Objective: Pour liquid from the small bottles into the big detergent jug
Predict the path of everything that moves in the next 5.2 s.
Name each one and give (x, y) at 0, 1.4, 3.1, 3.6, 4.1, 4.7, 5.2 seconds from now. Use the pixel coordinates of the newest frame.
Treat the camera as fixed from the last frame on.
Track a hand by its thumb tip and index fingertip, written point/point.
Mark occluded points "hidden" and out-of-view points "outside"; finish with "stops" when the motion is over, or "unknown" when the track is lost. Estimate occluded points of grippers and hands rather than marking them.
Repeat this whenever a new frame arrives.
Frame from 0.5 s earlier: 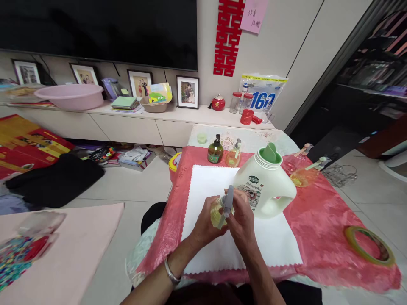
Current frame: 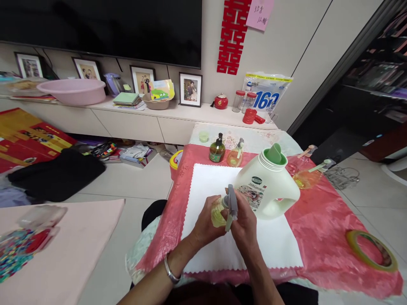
small yellow textured bottle: (219, 213) (223, 213) (222, 210) (217, 204) stops
grey trigger spray head: (231, 203) (242, 200) (203, 179) stops
left hand: (229, 223)/(221, 197) (231, 229)/(227, 201) (231, 230)/(219, 195) (227, 218)/(212, 192) stops
right hand: (227, 208)/(229, 190) (232, 203)/(236, 183) (301, 189)/(317, 177) (277, 202)/(284, 194) unknown

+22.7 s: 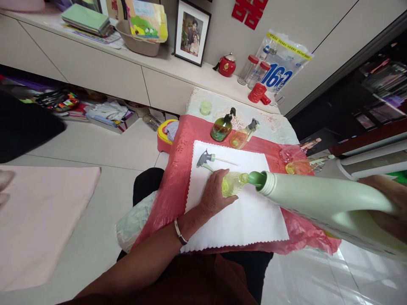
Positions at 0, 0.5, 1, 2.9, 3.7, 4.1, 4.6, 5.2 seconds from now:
small yellow textured bottle: (233, 183) (232, 184) (231, 182) (230, 182) (230, 183) (230, 184) (216, 189) (218, 187)
grey trigger spray head: (205, 159) (205, 159) (205, 159) (205, 159) (205, 159) (205, 159) (206, 159) (269, 135)
large pale green detergent jug: hidden hidden (324, 198) hidden (287, 169) (296, 173) stops
left hand: (235, 196)/(230, 170) (234, 196)/(229, 170) (233, 195)/(227, 170) (235, 195)/(226, 170) (235, 196)/(226, 171) (235, 198)/(226, 171) (225, 203)/(212, 175) (224, 203)/(213, 174)

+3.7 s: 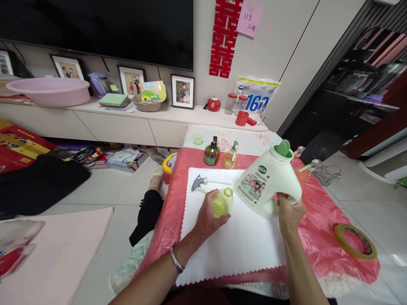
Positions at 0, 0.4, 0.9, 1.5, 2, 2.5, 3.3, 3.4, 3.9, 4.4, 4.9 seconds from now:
small yellow textured bottle: (222, 202) (222, 203) (207, 210) (209, 208) (218, 203) stops
grey trigger spray head: (199, 183) (199, 183) (199, 183) (235, 153) (264, 165) (237, 189) (234, 192) (233, 192) (232, 193) (229, 192) (229, 192)
left hand: (228, 215)/(217, 191) (228, 217)/(216, 192) (216, 223)/(202, 197) (217, 224)/(204, 196) (225, 219)/(213, 191) stops
right hand: (279, 190)/(281, 194) (285, 214)/(300, 205) (209, 186)/(205, 178) (228, 160)/(228, 158) (244, 168)/(248, 158) (228, 194)/(228, 182) (225, 196)/(222, 185) (225, 196)/(221, 185) (225, 198)/(224, 190) (223, 198)/(223, 188) (224, 199)/(225, 190)

